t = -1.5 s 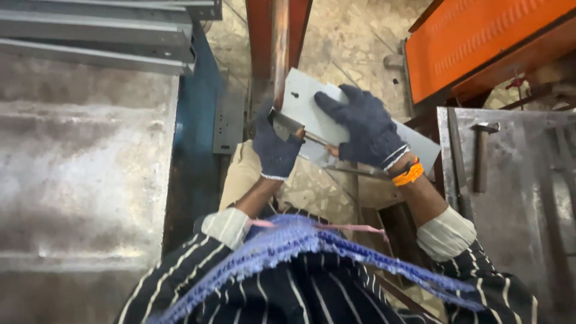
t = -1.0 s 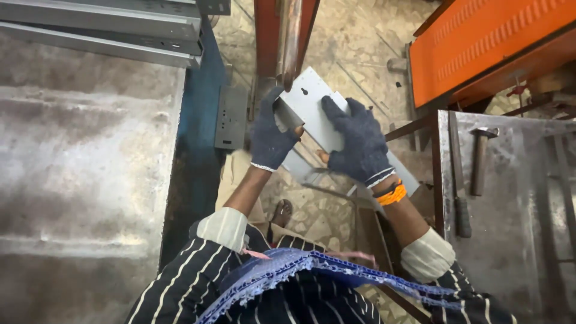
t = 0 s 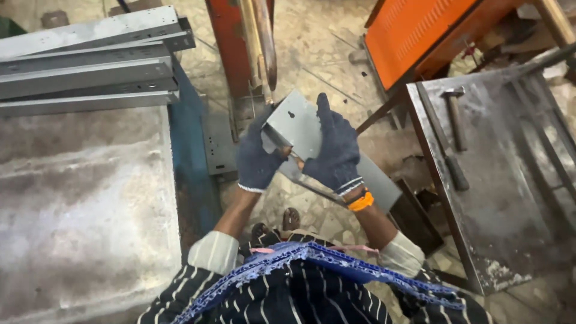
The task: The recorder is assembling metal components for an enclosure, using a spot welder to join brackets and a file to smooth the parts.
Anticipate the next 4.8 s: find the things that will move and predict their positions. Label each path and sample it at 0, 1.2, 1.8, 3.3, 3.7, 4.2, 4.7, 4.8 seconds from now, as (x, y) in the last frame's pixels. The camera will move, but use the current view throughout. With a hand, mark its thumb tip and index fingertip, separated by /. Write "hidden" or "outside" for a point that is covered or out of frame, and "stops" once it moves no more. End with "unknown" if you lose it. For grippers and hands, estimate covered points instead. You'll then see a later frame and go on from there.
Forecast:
grey sheet-metal enclosure frame: (315, 155) (375, 178) (350, 185) (297, 201) (286, 226) (271, 224) (256, 179) (254, 167)
small flat metal strip: hidden (276, 132) (322, 131) (234, 153) (275, 158) (241, 150) (234, 112) (233, 98)
left hand: (295, 148)/(272, 113) (273, 145)/(274, 155) (320, 153)/(313, 149) (230, 165)/(227, 175) (274, 167)/(275, 176) (241, 161)/(244, 170) (228, 121)/(237, 133) (226, 108)/(236, 120)
right hand: (297, 158)/(330, 95) (459, 204)/(533, 119) (464, 194)/(474, 126) (345, 196)/(356, 188) (334, 194)/(322, 175) (305, 196)/(314, 153) (284, 166)/(297, 97) (279, 150)/(285, 89)

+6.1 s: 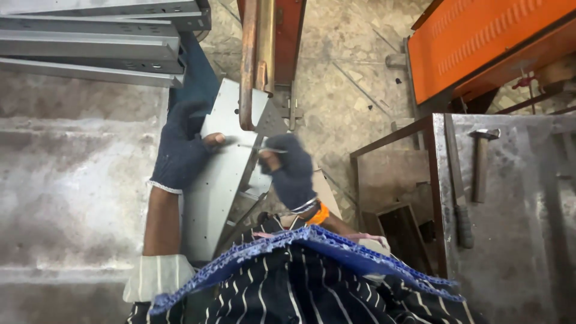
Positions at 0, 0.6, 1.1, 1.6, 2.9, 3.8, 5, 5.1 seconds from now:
grey sheet-metal enclosure frame: (220, 171) (226, 167) (230, 162) (229, 161) (226, 172) stops
small flat metal strip: (241, 144) (278, 102) (267, 92) (271, 95) hidden hidden hidden hidden
left hand: (230, 141)/(220, 116) (228, 121)/(211, 102) (233, 119)/(217, 103) (232, 115)/(219, 100) (232, 121)/(223, 114) (231, 127)/(216, 114) (232, 127)/(222, 118) (232, 127)/(224, 117)
right hand: (257, 154)/(262, 149) (286, 110)/(281, 97) (277, 94)/(269, 83) (272, 101)/(265, 84) (244, 133)/(265, 97) (268, 114)/(264, 102) (246, 135)/(267, 102) (243, 138)/(268, 102)

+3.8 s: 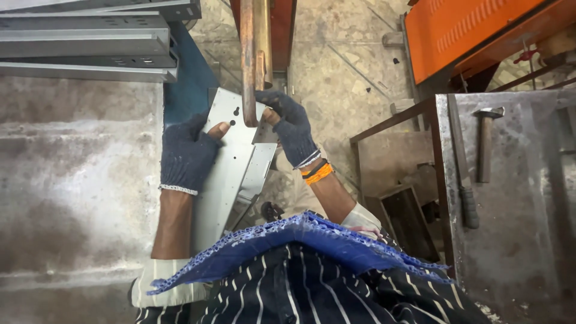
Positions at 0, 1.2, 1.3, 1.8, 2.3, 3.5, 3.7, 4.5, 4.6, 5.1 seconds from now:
grey sheet-metal enclosure frame: (225, 171) (228, 172) (226, 172) (225, 173) (222, 160) (180, 158) (185, 157) (215, 209) (229, 217) (344, 258)
small flat metal strip: hidden hidden hidden hidden hidden hidden hidden (301, 140) (317, 140) (391, 188)
left hand: (226, 125)/(210, 113) (228, 126)/(217, 116) (227, 125)/(219, 115) (229, 124)/(219, 115) (228, 105)/(222, 99) (222, 95)/(213, 93) (220, 93)/(209, 92) (223, 123)/(223, 151) (243, 138)/(242, 149) (391, 202)/(375, 198)
right hand: (264, 109)/(259, 97) (243, 133)/(262, 97) (240, 136)/(263, 96) (244, 137)/(264, 98) (246, 122)/(264, 81) (266, 156)/(268, 110) (270, 155)/(269, 109) (314, 151)/(313, 145) (333, 144)/(334, 140) (427, 209)/(425, 197)

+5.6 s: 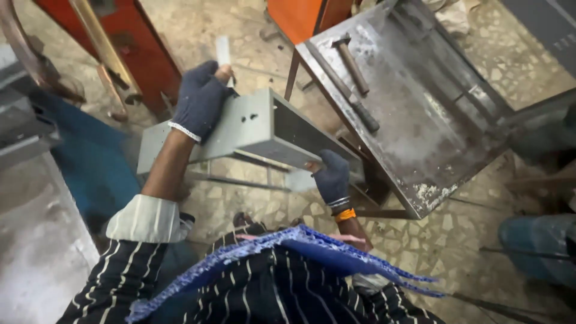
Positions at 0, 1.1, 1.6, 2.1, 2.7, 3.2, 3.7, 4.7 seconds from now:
grey sheet-metal enclosure frame: (252, 144) outside outside outside outside (272, 60) stops
long flat hand file: (342, 87) (342, 87) (342, 87) (342, 87) (342, 87) (329, 84) (337, 87) (149, 113)
small flat metal strip: (223, 54) (265, 82) (311, 79) (342, 60) (344, 54) (311, 65) (283, 90) (3, 174)
left hand: (233, 70)/(236, 86) (266, 90)/(270, 88) (319, 85)/(316, 87) (352, 67)/(346, 72) (355, 59)/(350, 64) (322, 68)/(318, 79) (294, 93)/(293, 98) outside/(14, 132)
right hand: (306, 163)/(318, 156) (389, 41)/(422, 52) (432, 30)/(450, 10) (453, 7)/outside (436, 8)/outside (331, 93)/(335, 82) (341, 98)/(343, 88) (183, 124)/(163, 100)

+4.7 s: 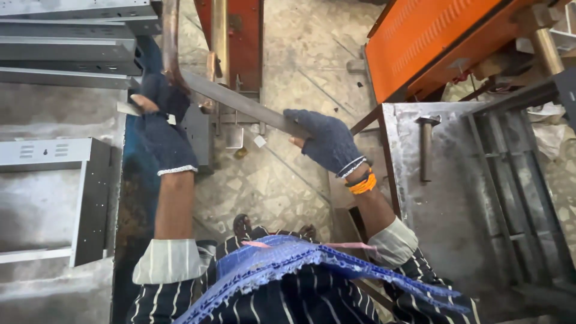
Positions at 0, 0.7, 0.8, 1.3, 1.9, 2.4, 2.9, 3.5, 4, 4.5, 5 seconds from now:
long flat hand file: (270, 119) (227, 101) (197, 98) (224, 102) (201, 121) (204, 105) (200, 106) (223, 86) (213, 89) (293, 144) (410, 162)
small flat metal strip: (130, 109) (114, 94) (67, 85) (113, 102) (79, 112) (79, 81) (78, 91) (79, 80) (71, 80) (217, 124) (290, 125)
left hand: (135, 94)/(156, 77) (129, 81)/(143, 93) (86, 71)/(117, 74) (129, 89)/(147, 102) (92, 94)/(112, 96) (98, 70)/(116, 80) (93, 77)/(114, 81) (128, 74)/(139, 91) (89, 68)/(104, 73) (225, 119)/(234, 121) (307, 128)/(311, 135)
right hand: (291, 142)/(288, 114) (251, 116)/(239, 90) (220, 115)/(208, 87) (251, 118)/(238, 93) (219, 130)/(211, 106) (220, 122)/(211, 96) (213, 119)/(198, 91) (246, 109)/(235, 79) (236, 101)/(220, 80) (306, 162)/(309, 145) (404, 169)/(409, 162)

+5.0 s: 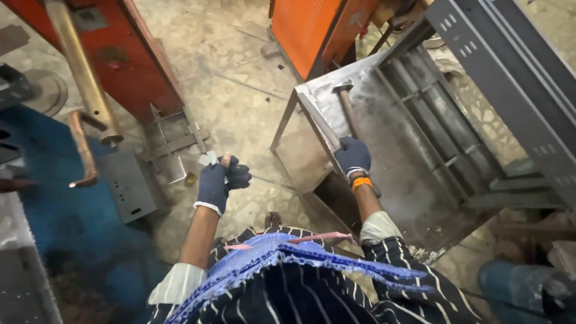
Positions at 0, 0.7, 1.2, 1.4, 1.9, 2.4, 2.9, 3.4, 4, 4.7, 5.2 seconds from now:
grey sheet-metal enclosure frame: outside outside outside outside outside outside (10, 290) (110, 267) outside outside outside
long flat hand file: (337, 144) (335, 127) (329, 141) stops
small flat metal strip: (208, 159) (198, 186) (129, 215) (148, 198) (148, 194) (148, 189) (174, 158) (204, 219) (68, 253) (37, 245) (41, 178)
left hand: (226, 155)/(234, 160) (212, 180)/(223, 181) (135, 208)/(155, 208) (68, 227)/(80, 224) (45, 272)/(45, 283) (145, 203)/(144, 203) (185, 156)/(209, 171) (192, 193)/(211, 199) (73, 255)/(89, 243) (45, 239)/(51, 235) (37, 191)/(37, 171)
right hand: (338, 149)/(341, 139) (336, 134)/(341, 132) (229, 163)/(229, 144) (157, 208)/(144, 187) (101, 245)/(90, 225) (150, 202)/(155, 191) (228, 157)/(214, 153) (222, 188)/(207, 168) (157, 213)/(148, 198) (108, 229)/(98, 155) (108, 222)/(98, 159)

